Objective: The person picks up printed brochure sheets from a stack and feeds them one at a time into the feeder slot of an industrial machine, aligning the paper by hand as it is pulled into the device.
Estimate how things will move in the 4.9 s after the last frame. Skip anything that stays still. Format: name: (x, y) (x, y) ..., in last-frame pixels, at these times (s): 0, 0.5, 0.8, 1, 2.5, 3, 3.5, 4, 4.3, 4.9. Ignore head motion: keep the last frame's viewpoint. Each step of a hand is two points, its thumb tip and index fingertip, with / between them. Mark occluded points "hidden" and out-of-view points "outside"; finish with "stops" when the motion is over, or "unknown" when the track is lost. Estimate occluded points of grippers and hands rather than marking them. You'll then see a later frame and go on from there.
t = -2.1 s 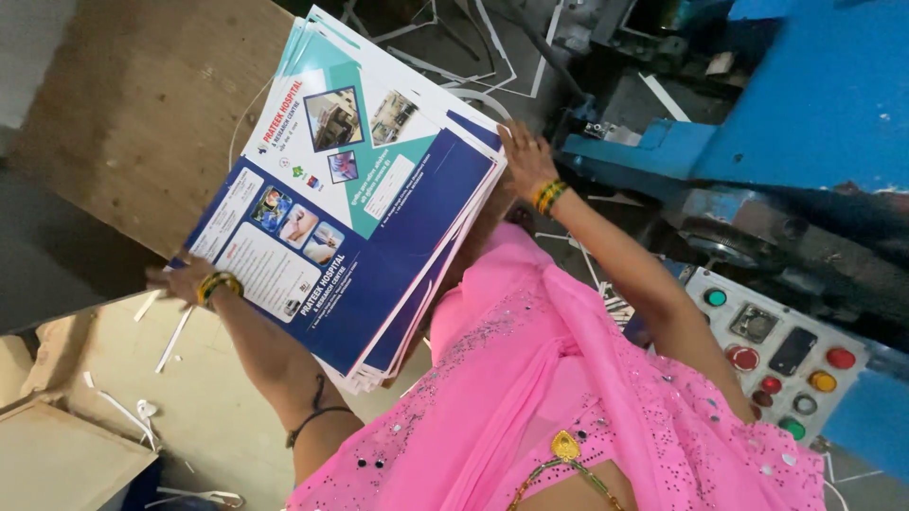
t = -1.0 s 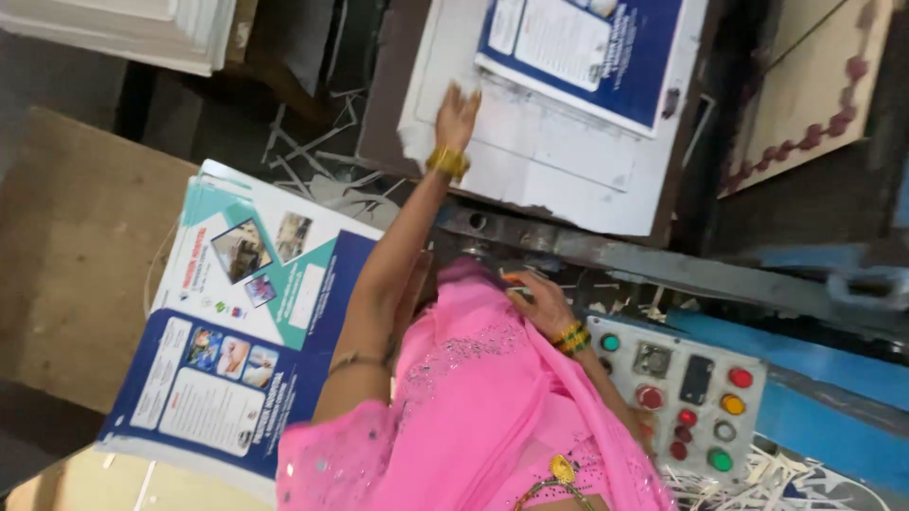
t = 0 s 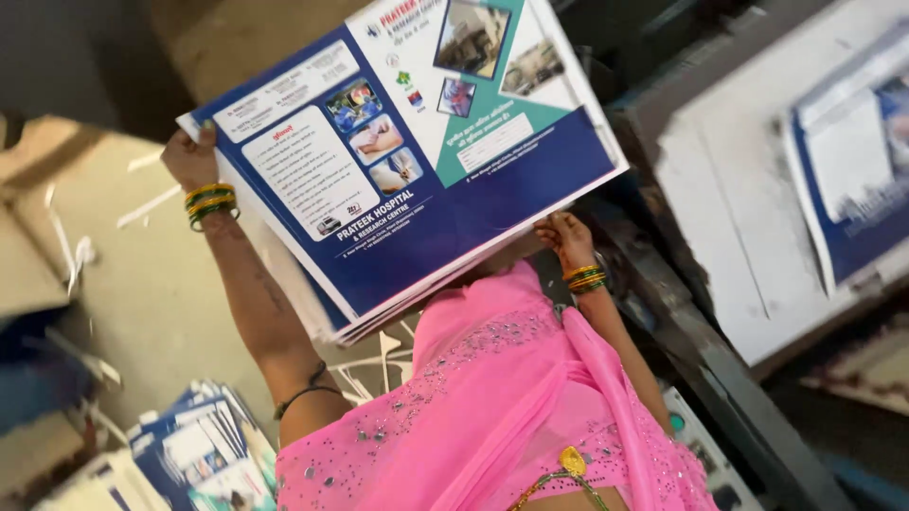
printed hospital brochure sheet: (405, 149) (316, 220) (346, 225) (343, 163) (343, 163) (343, 163) (343, 163) (343, 163) (343, 163) hidden
printed hospital brochure sheet: (859, 156) (859, 156) (859, 156) (859, 156) (859, 156) (859, 156) (859, 156) (728, 159) (767, 108) (362, 126)
left hand: (207, 113)/(205, 120) (173, 233)/(155, 231) (215, 192)/(201, 192) (218, 202)/(208, 199) (567, 292)/(577, 283) (581, 299)/(588, 292) (655, 128)/(674, 118) (734, 55)/(717, 50) (716, 52)/(709, 47) (144, 80)/(145, 85)
right hand: (556, 213)/(551, 214) (530, 257)/(542, 218) (537, 257)/(545, 232) (530, 256)/(543, 234) (586, 297)/(607, 294) (602, 301)/(622, 300) (621, 303)/(642, 305) (640, 313)/(659, 315) (632, 315)/(649, 317) (526, 285)/(544, 282)

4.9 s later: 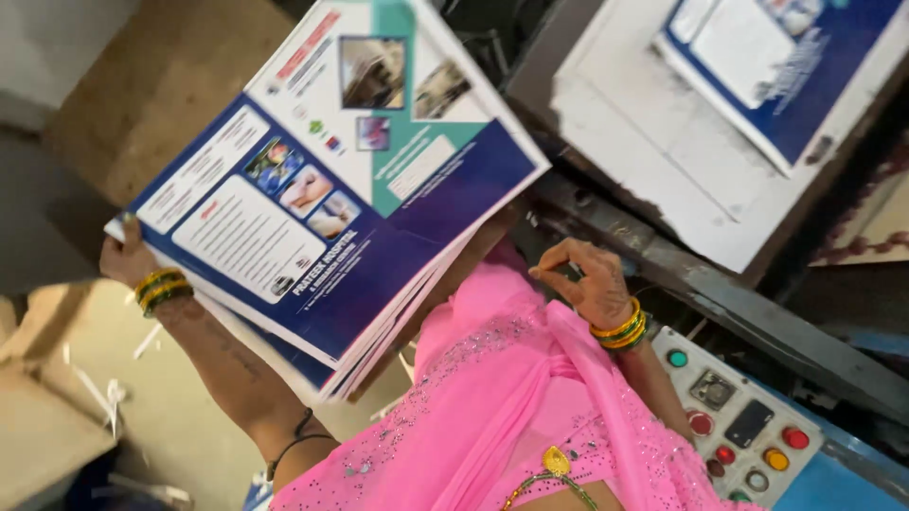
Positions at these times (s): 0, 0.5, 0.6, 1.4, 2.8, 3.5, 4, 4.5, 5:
printed hospital brochure sheet: (334, 177) (335, 227) (329, 221) (349, 207) (349, 207) (349, 207) (349, 207) hidden hidden
printed hospital brochure sheet: (788, 57) (788, 57) (788, 57) (788, 57) hidden (773, 24) (643, 63) (347, 202) (346, 238)
left hand: (130, 208)/(133, 211) (184, 282)/(176, 286) (172, 272)/(143, 277) (511, 289)/(524, 281) (571, 275)/(583, 273) outside (522, 22)/(511, 10) (141, 233)/(143, 243) (343, 247)/(348, 233)
right hand: (533, 274)/(549, 266) (477, 287)/(494, 276) (477, 286)/(496, 277) (526, 291)/(543, 277) (592, 282)/(609, 279) (656, 284)/(677, 288) (632, 274)/(654, 277) (547, 276)/(570, 271) (501, 291)/(518, 280)

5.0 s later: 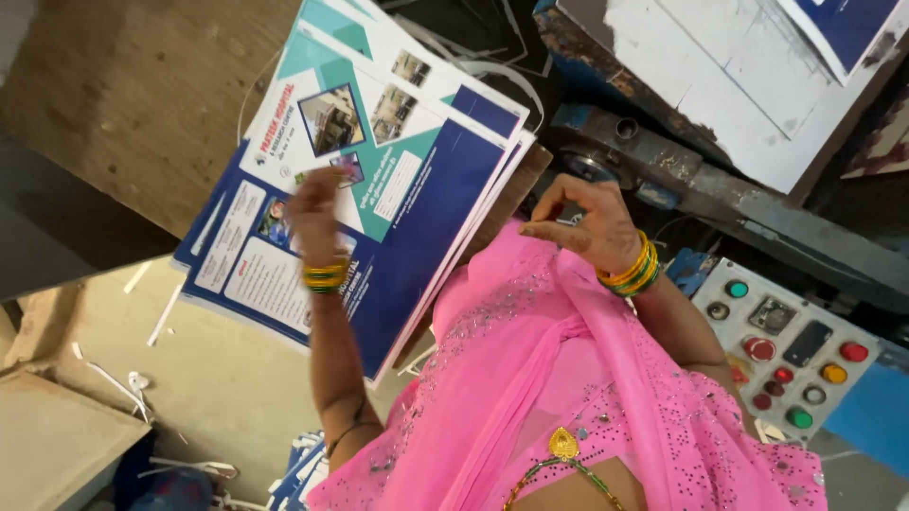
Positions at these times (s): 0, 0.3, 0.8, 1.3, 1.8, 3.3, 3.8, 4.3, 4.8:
printed hospital brochure sheet: (845, 26) (845, 26) (845, 26) (845, 26) (845, 26) (845, 26) outside outside outside
left hand: (337, 192)/(340, 175) (524, 247)/(546, 232) (530, 234)/(555, 234) (539, 239)/(568, 240) (548, 238)/(574, 239) (645, 220)/(660, 210) outside outside (266, 39)/outside
right hand: (524, 231)/(543, 217) (541, 240)/(551, 229) (548, 250)/(560, 240) (571, 250)/(578, 246) (573, 260)/(583, 253) (649, 221)/(663, 213) (721, 161)/(734, 165) (747, 143)/(766, 146) (683, 153)/(699, 158)

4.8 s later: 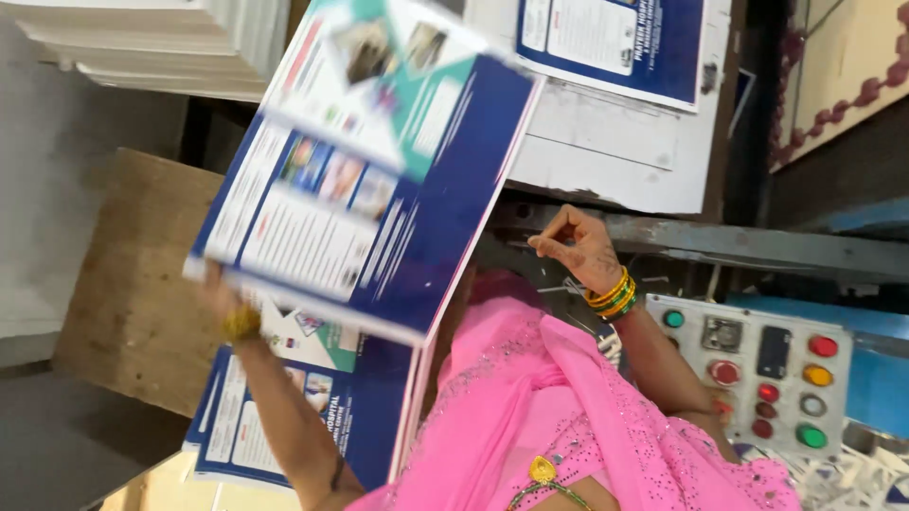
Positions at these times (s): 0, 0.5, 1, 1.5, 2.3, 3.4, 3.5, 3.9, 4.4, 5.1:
printed hospital brochure sheet: (369, 163) (336, 363) (298, 369) (298, 369) (298, 369) (298, 369) (298, 369) (298, 369) (298, 369) hidden
printed hospital brochure sheet: (614, 35) (614, 35) (614, 35) hidden hidden (597, 33) (588, 31) (570, 66) (342, 162) (498, 296)
left hand: (230, 277)/(215, 254) (209, 471)/(185, 503) (392, 300)/(397, 293) (462, 297)/(467, 289) (489, 297)/(509, 287) (471, 62)/(452, 60) (475, 57)/(457, 63) (467, 58)/(455, 59) (181, 282)/(191, 282) (351, 230)/(346, 217)
right hand: (533, 242)/(549, 240) (450, 272)/(466, 266) (451, 282)/(471, 271) (475, 304)/(487, 297) (516, 297)/(522, 293) (574, 222)/(591, 223) (582, 212)/(602, 213) (593, 217)/(613, 219) (550, 222)/(567, 220) (481, 261)/(493, 250)

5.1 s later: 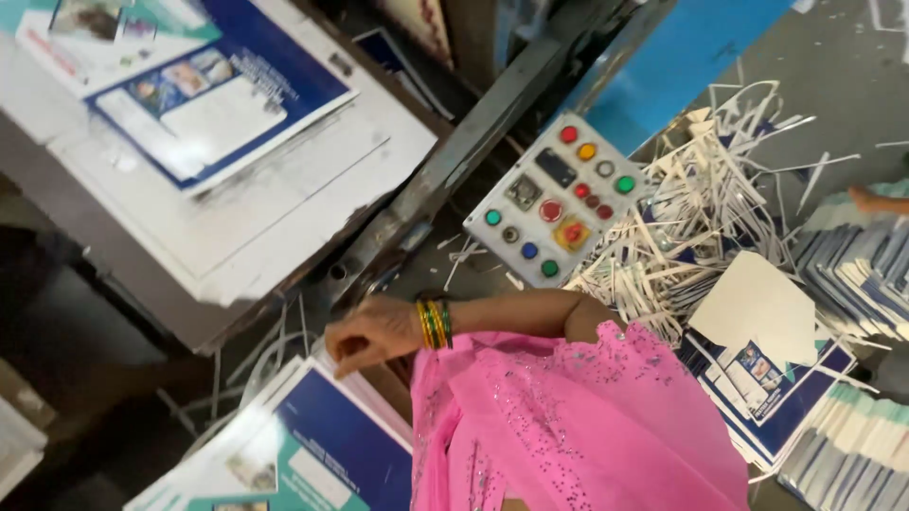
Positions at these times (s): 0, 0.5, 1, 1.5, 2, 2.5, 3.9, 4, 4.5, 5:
printed hospital brochure sheet: (178, 64) (178, 64) (178, 64) (178, 64) (178, 64) (178, 64) (205, 397) outside outside outside
left hand: (267, 451)/(253, 447) (394, 413)/(385, 400) (391, 418)/(388, 408) (376, 405)/(380, 397) (370, 404)/(373, 399) (368, 391)/(358, 386) outside outside outside outside
right hand: (340, 381)/(345, 360) (393, 403)/(389, 376) (405, 410)/(405, 387) (397, 398)/(406, 385) (391, 401)/(400, 383) (384, 385)/(390, 362) (324, 349)/(332, 337) (315, 382)/(322, 368) (293, 464)/(282, 454) (298, 468)/(293, 465)

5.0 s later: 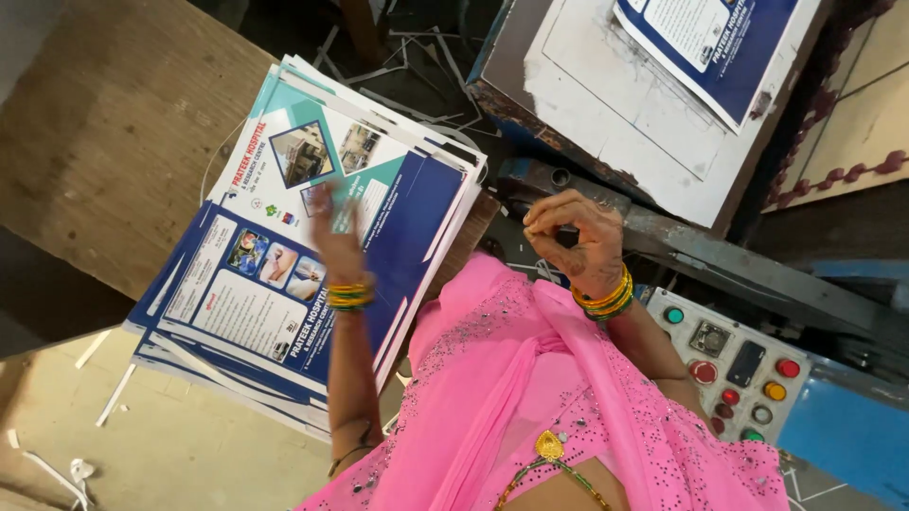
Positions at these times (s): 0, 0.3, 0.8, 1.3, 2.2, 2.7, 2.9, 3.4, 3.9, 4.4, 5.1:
printed hospital brochure sheet: (710, 40) (710, 40) (710, 40) (710, 40) (710, 40) outside outside (317, 200) (300, 258) (283, 267) (283, 267)
left hand: (350, 204)/(330, 192) (523, 246)/(531, 231) (548, 254)/(550, 241) (554, 262)/(554, 248) (579, 162)/(596, 162) outside outside (126, 278)/(129, 284) (155, 350)/(150, 351) (402, 278)/(404, 269) (491, 297)/(495, 288)
right hand: (527, 229)/(539, 227) (537, 237)/(561, 233) (560, 241)/(587, 239) (567, 247)/(595, 247) (611, 217)/(639, 222) (630, 230)/(646, 234) (623, 229)/(639, 229) (514, 252)/(508, 231) (463, 292)/(456, 277) (479, 291)/(485, 289) (501, 304)/(515, 301)

